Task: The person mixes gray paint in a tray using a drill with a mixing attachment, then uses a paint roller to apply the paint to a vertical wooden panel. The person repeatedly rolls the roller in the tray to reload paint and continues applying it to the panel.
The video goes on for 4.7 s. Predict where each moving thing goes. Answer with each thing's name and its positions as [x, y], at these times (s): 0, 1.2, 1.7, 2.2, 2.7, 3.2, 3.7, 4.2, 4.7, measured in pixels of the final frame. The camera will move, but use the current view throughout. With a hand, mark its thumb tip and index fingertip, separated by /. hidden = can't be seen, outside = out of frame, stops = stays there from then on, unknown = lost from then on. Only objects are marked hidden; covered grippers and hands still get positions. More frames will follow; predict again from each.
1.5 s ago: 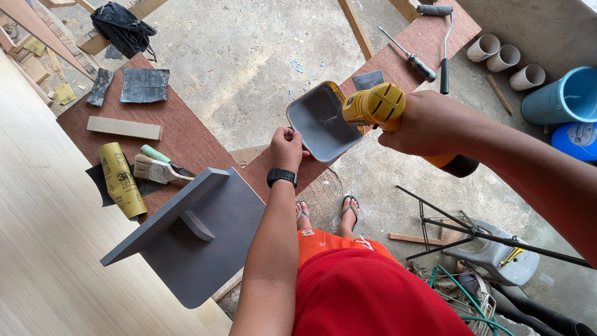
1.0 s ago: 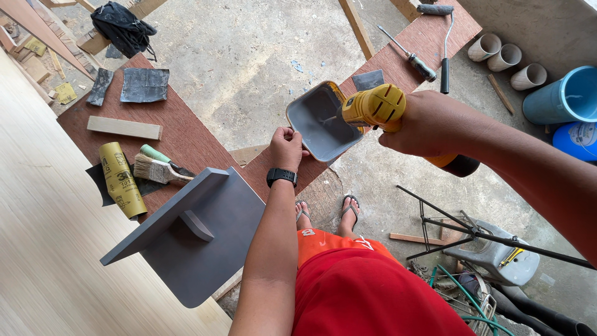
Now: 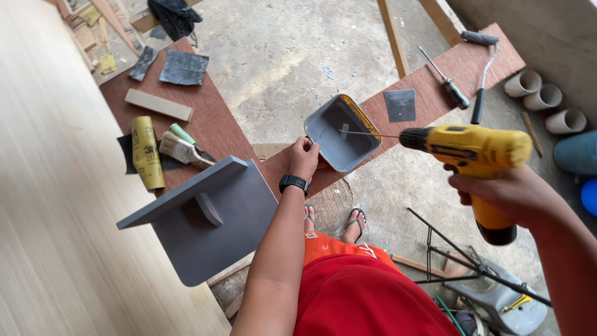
yellow cordless drill with mixing attachment: [471, 157] [480, 131] [356, 97] [306, 141] stops
square plastic paint tray: [342, 133] [308, 165] [304, 187] [292, 210] [314, 193] [389, 156] [426, 114] [445, 54] [501, 5]
small paint roller with black handle: [486, 70] [486, 70] [486, 70] [486, 70] [486, 70] [486, 70] [486, 70] [500, 58] outside
left hand: [317, 150]/[313, 154] [290, 195]/[287, 200] [281, 219]/[279, 220] [270, 244]/[268, 247] [285, 222]/[283, 226] [355, 166]/[345, 164] [403, 115]/[402, 108] [423, 49]/[420, 47] [488, 0]/[474, 7]
right hand: [454, 187]/[451, 173] [484, 157]/[456, 154] [349, 112]/[345, 114] [295, 153]/[298, 156] [332, 150]/[331, 153] [430, 156]/[422, 139] [499, 102]/[473, 107] [481, 113]/[484, 107] [565, 48]/[556, 51]

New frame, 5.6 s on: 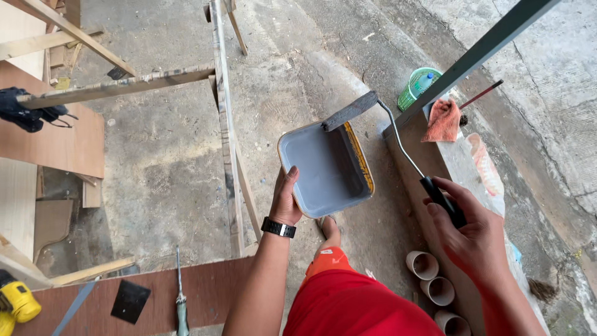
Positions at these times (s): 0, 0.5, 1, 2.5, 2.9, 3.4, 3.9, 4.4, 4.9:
square plastic paint tray: [326, 168] [336, 47] outside outside outside outside outside outside outside
small paint roller with black handle: [399, 145] [359, 38] outside outside outside outside outside outside outside
left hand: [296, 174]/[301, 159] [308, 57]/[311, 52] outside outside outside outside outside outside outside
right hand: [434, 212]/[435, 187] [395, 80]/[384, 59] outside outside outside outside outside outside outside

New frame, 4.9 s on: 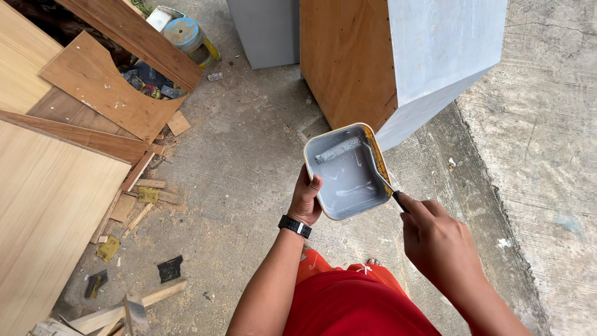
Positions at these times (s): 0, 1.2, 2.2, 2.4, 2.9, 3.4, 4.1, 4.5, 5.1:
square plastic paint tray: [347, 171] [323, 161] [319, 158] [318, 155] [319, 152] [322, 147] [326, 153] [326, 157] [324, 161]
small paint roller with black handle: [375, 167] [343, 165] [333, 149] [340, 159] [337, 147] [343, 146] [345, 151] [344, 155] [345, 162]
left hand: [320, 183]/[324, 160] [294, 171]/[303, 153] [294, 161]/[296, 145] [293, 158]/[296, 141] [290, 160]/[300, 143] [293, 156]/[302, 138] [298, 162]/[307, 142] [296, 166]/[305, 146] [293, 169]/[305, 149]
right hand: [408, 224]/[400, 203] [369, 214]/[363, 194] [355, 196]/[352, 179] [363, 207]/[359, 190] [360, 196]/[356, 177] [367, 197]/[363, 177] [369, 199]/[364, 180] [368, 207]/[363, 187] [372, 215]/[366, 196]

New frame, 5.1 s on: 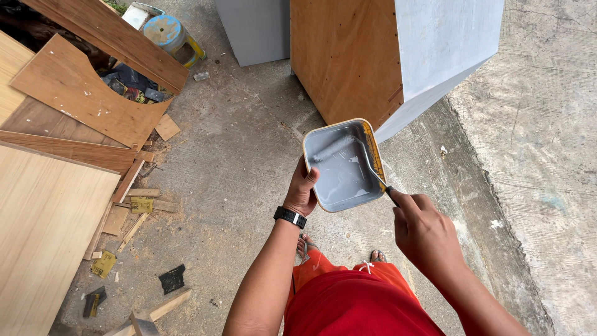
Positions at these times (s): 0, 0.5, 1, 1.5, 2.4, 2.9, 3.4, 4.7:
square plastic paint tray: [345, 165] [346, 169] [342, 169] [340, 164] [340, 160] [339, 155] [331, 149] [271, 33]
small paint roller with black handle: [368, 165] [363, 163] [368, 164] [372, 169] [367, 169] [362, 158] [351, 142] [287, 31]
left hand: [316, 176]/[322, 152] [320, 172]/[320, 152] [312, 179]/[319, 156] [309, 174]/[318, 152] [309, 169]/[319, 149] [308, 163]/[318, 143] [305, 151]/[307, 136] [244, 36]/[256, 33]
right hand: [401, 217]/[393, 199] [391, 217]/[387, 200] [398, 220]/[393, 204] [403, 227]/[395, 207] [393, 223]/[388, 206] [385, 211]/[381, 192] [371, 189]/[370, 174] [308, 67]/[307, 55]

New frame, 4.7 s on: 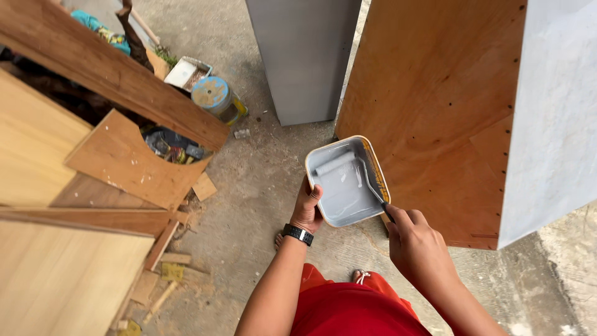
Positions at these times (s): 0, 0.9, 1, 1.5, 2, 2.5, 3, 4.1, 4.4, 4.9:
square plastic paint tray: [348, 181] [321, 101] [317, 97] [310, 53] [327, 49] [329, 24] [312, 15] [287, 28] [286, 23] [277, 36]
small paint roller with black handle: [368, 182] [337, 96] [338, 92] [354, 62] [340, 62] [363, 24] outside outside outside outside
left hand: [319, 192]/[327, 170] [294, 96]/[308, 93] [288, 90]/[306, 88] [285, 31]/[308, 42] [304, 23]/[325, 42] outside/[335, 14] outside/[318, 8] outside/[294, 18] outside/[293, 15] [257, 6]/[284, 26]
right hand: [393, 233]/[391, 214] [340, 142]/[343, 125] [340, 137]/[349, 120] [314, 106]/[323, 102] [295, 103]/[313, 100] [310, 66]/[328, 64] outside outside outside [354, 17]/[379, 10]

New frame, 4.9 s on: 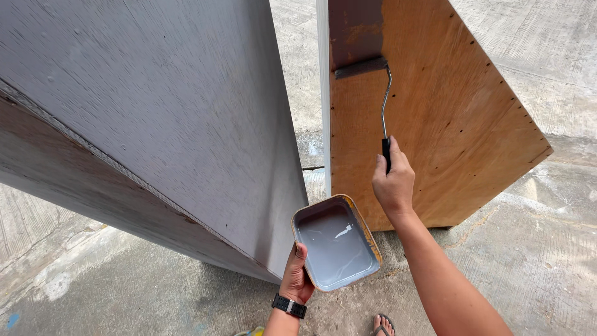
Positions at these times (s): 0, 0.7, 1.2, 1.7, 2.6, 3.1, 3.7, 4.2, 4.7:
square plastic paint tray: [337, 243] [331, 262] [327, 271] [324, 275] [324, 274] [327, 271] [345, 258] [343, 253] [344, 247]
small paint roller with black handle: [384, 109] [367, 118] [372, 98] [364, 167] [364, 133] [365, 178] [411, 85] [399, 110] [405, 64]
left hand: [301, 249]/[315, 232] [296, 269]/[309, 252] [291, 277]/[304, 261] [289, 280]/[301, 264] [290, 281]/[301, 265] [292, 277]/[306, 261] [309, 260]/[326, 243] [310, 255]/[324, 239] [309, 252]/[325, 237]
right hand: [382, 163]/[393, 142] [365, 169]/[376, 150] [367, 152]/[379, 134] [363, 206]/[369, 193] [361, 181]/[371, 165] [362, 213]/[370, 201] [402, 139]/[414, 120] [394, 158]/[404, 142] [397, 120]/[409, 100]

